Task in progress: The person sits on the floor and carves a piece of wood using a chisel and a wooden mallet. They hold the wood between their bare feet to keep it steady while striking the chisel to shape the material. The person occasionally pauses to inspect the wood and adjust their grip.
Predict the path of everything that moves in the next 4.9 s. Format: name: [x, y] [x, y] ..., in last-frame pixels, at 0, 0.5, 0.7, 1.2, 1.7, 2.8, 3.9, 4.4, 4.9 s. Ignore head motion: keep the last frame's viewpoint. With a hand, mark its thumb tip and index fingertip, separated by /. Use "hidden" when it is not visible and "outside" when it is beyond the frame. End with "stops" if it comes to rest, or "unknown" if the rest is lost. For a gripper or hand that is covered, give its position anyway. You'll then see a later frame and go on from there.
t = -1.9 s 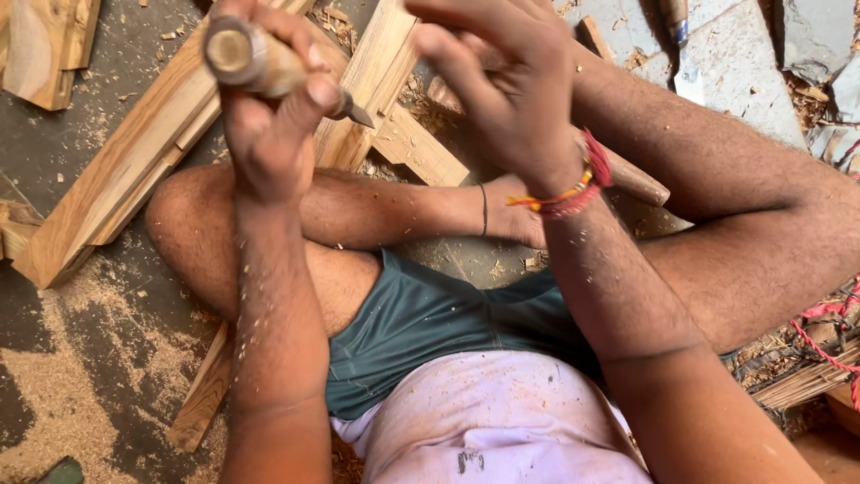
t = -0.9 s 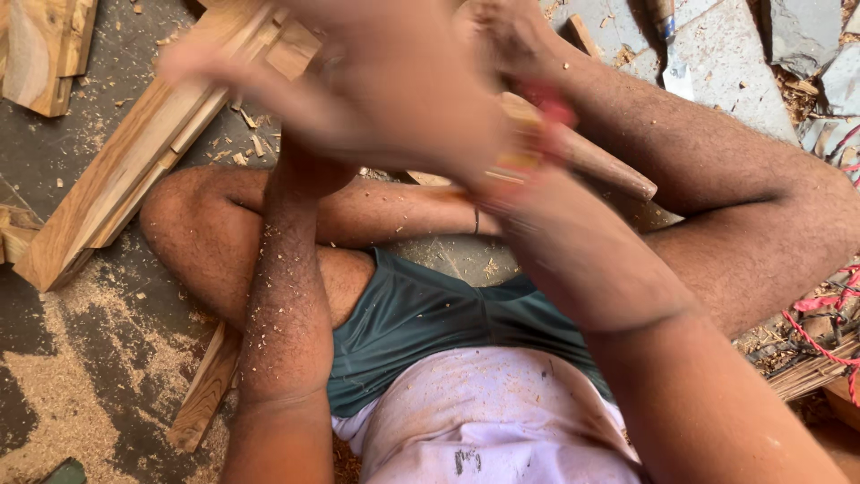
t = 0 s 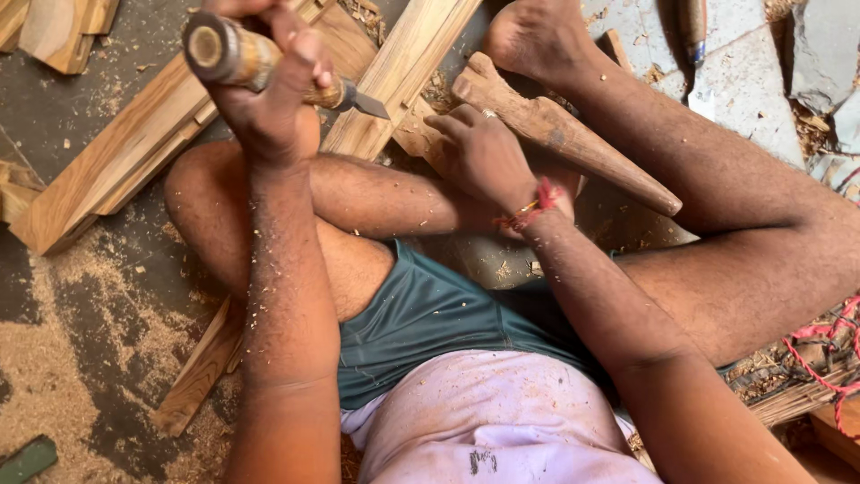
wooden-handled chisel with metal ring: [279, 70] [288, 91] [298, 88] [293, 89] [295, 92] [300, 104] [329, 84] [331, 122] outside
left hand: [316, 45]/[277, 10] [346, 54]/[324, 38] [353, 61]/[338, 41] [346, 65]/[332, 43] [352, 73]/[338, 52] [354, 83]/[342, 64] [380, 92]/[370, 88] [343, 119]/[354, 59] [284, 183]/[261, 154]
right hand: [438, 139]/[433, 115] [432, 155]/[417, 137] [420, 166]/[408, 155] [410, 157]/[396, 128] [411, 147]/[392, 116] [415, 149]/[395, 126] [405, 158]/[419, 146] [434, 171]/[434, 113] [707, 45]/[691, 32]

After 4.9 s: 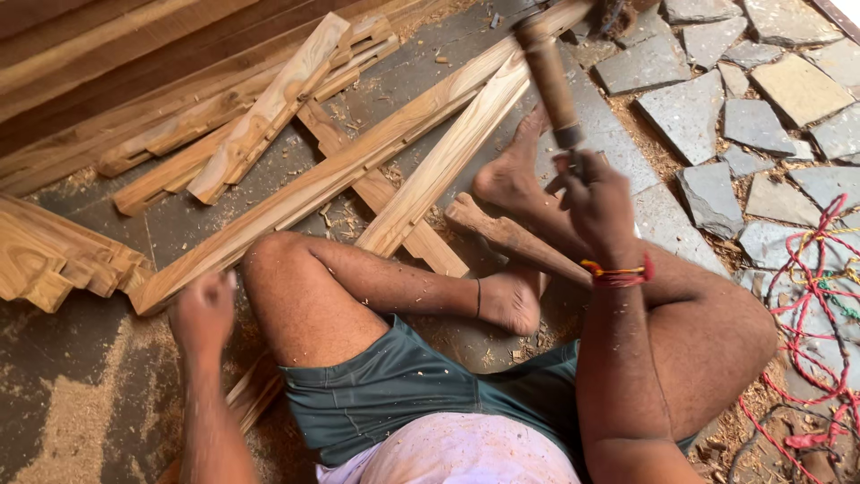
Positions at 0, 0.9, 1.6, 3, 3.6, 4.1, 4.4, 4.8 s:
wooden-handled chisel with metal ring: [556, 101] [584, 92] [508, 103] [534, 60] [499, 108] [355, 184] [359, 163] [346, 170]
club-shaped wooden mallet: [521, 243] [521, 243] [521, 243] [521, 243] [521, 243] [521, 243] [482, 219] [494, 233]
long pale notched wooden plank: [400, 218] [376, 228] [402, 196] [417, 174] [388, 191] [247, 250] stops
left hand: [306, 274]/[294, 253] [185, 349]/[147, 326] [389, 212]/[403, 187] [417, 179]/[424, 152] [399, 204]/[395, 172] [360, 179]/[374, 142] [394, 174]/[385, 159] [380, 168]/[372, 155]
right hand: [562, 168]/[555, 165] [585, 161]/[580, 155] [540, 168]/[531, 153] [529, 141]/[524, 127] [520, 176]/[504, 157] [438, 249]/[435, 227] [521, 253]/[538, 226] [526, 270]/[560, 264]

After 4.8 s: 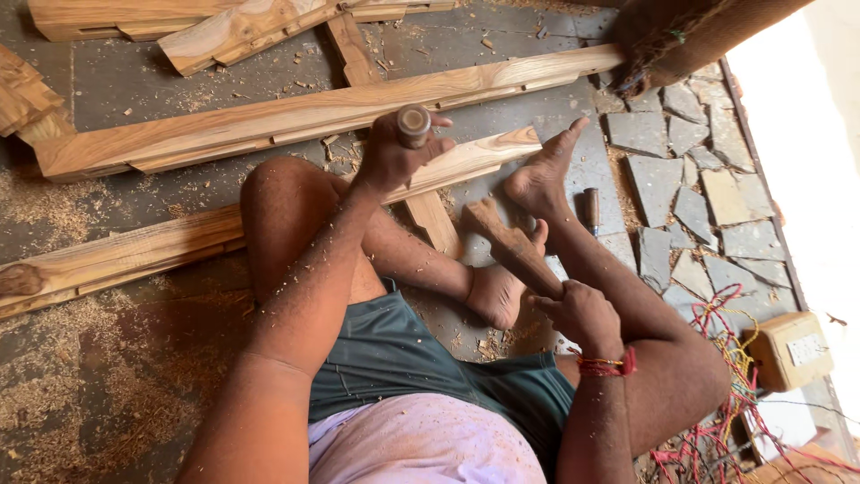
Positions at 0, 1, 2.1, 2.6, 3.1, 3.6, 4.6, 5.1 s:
wooden-handled chisel with metal ring: [413, 129] [405, 131] [419, 154] [422, 143] [432, 149] [442, 156] [438, 148] [453, 168]
club-shaped wooden mallet: [516, 255] [484, 269] [675, 238] [728, 241] [462, 154] [739, 247] [687, 221] [693, 223]
left hand: [453, 147]/[447, 128] [452, 151]/[440, 124] [451, 184]/[447, 161] [450, 178]/[451, 154] [448, 187]/[448, 158] [463, 188]/[468, 167] [465, 184]/[468, 160] [473, 194]/[476, 175]
right hand: [530, 300]/[556, 305] [485, 320]/[509, 299] [578, 261]/[610, 220] [496, 170]/[571, 99] [516, 211]/[547, 173] [491, 160]/[571, 89] [589, 271]/[606, 262] [588, 259]/[605, 254]

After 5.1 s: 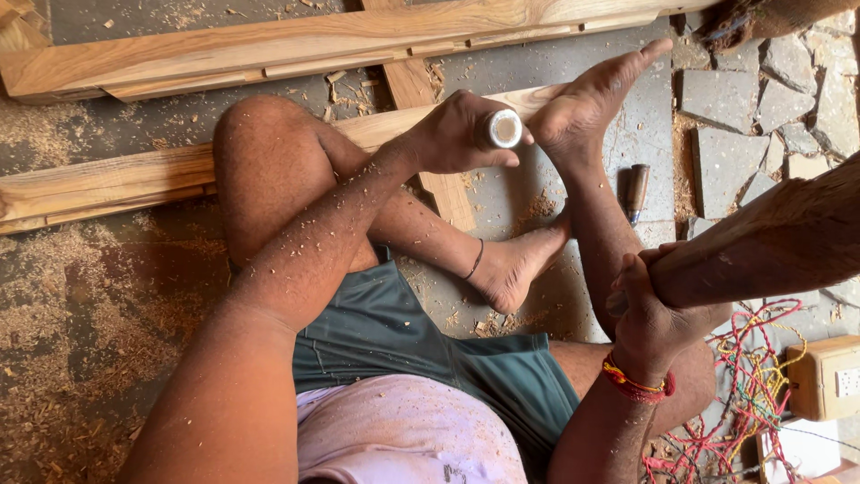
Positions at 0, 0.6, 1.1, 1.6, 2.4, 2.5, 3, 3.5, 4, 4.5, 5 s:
wooden-handled chisel with metal ring: [499, 130] [479, 110] [460, 77] [499, 97] [501, 96] [506, 88] [489, 100] [504, 89] [520, 83] stops
club-shaped wooden mallet: [773, 242] [809, 275] [758, 136] [820, 291] [764, 181] [801, 262] [592, 111] [774, 251] [642, 186] [693, 188] [671, 185]
left hand: [515, 164]/[522, 142] [503, 154]/[508, 129] [492, 102]/[487, 89] [521, 128]/[507, 116] [530, 127]/[520, 111] [530, 126]/[519, 110] [511, 130]/[504, 106] [532, 127]/[523, 108] [527, 133]/[525, 114] [515, 133]/[543, 57] [529, 144]/[541, 62]
right hand: [631, 256]/[652, 255] [660, 220]/[672, 216] [626, 224]/[652, 217] [548, 127]/[645, 57] [565, 127]/[665, 57] [554, 124]/[659, 51] [586, 206]/[621, 181] [566, 141]/[666, 75] [574, 173]/[618, 144] [596, 264]/[600, 276] [586, 262]/[599, 262]

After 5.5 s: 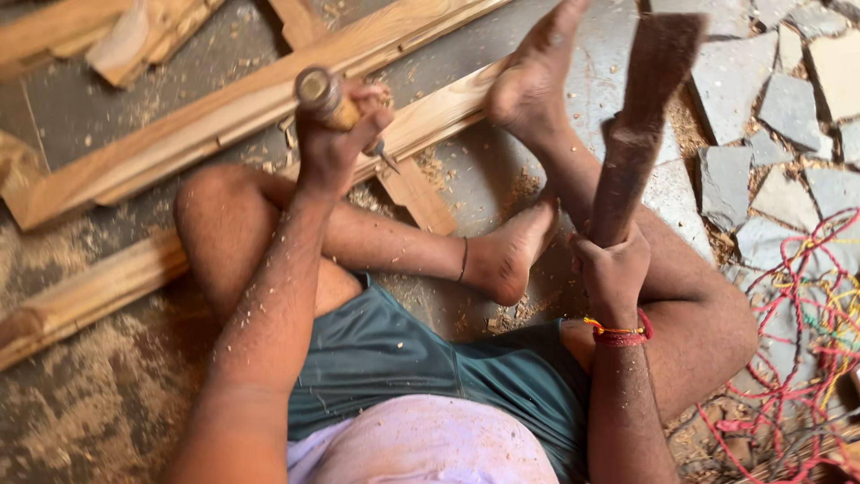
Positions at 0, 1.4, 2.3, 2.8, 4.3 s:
wooden-handled chisel with metal ring: [344, 114] [394, 93] [376, 104] [352, 131] [365, 142]
club-shaped wooden mallet: [637, 134] [479, 83] [600, 116] [569, 151] [644, 128]
left hand: [389, 116]/[379, 95] [437, 124]/[426, 104] [418, 119]/[406, 107] [398, 135]/[388, 127] [406, 150]/[397, 131]
right hand: [576, 236]/[590, 234] [529, 158]/[570, 119] [594, 189]/[612, 176] [539, 237]/[558, 217] [571, 140]/[585, 140]

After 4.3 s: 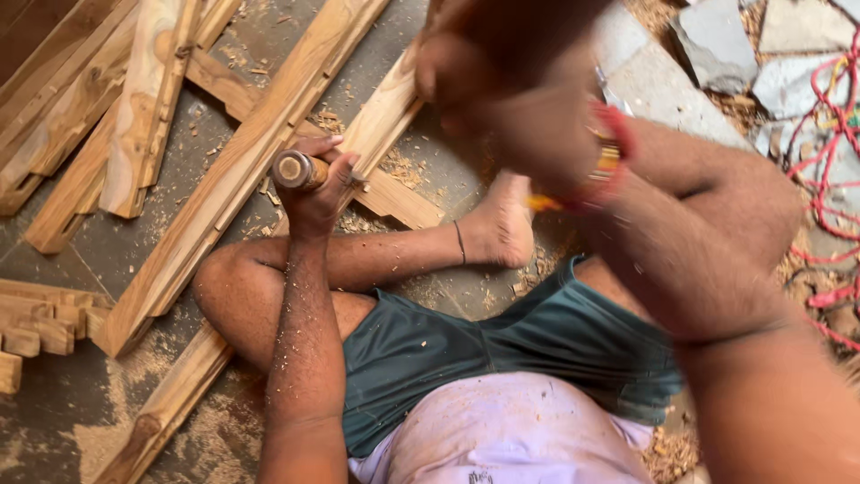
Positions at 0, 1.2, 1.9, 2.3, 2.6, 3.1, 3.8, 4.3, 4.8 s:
wooden-handled chisel with metal ring: [309, 172] [317, 151] [288, 150] [333, 150] [332, 147] [311, 154] [318, 149] [300, 157] [288, 151]
club-shaped wooden mallet: [517, 30] [470, 40] [447, 103] [492, 95] [572, 90] [390, 65] [558, 81] [360, 83] [385, 120]
left hand: [351, 158]/[332, 146] [357, 138]/[339, 124] [322, 144]/[294, 116] [379, 141]/[359, 127] [379, 142]/[358, 125] [359, 148]/[337, 136] [368, 146]/[349, 132] [341, 145]/[321, 133] [319, 138]/[295, 124]
right hand: [448, 88]/[466, 77] [482, 86]/[504, 39] [509, 183]/[514, 161] [512, 184]/[526, 157] [512, 141]/[533, 127] [501, 132]/[508, 96] [455, 127]/[479, 112] [485, 148]/[488, 102] [488, 163]/[490, 143]

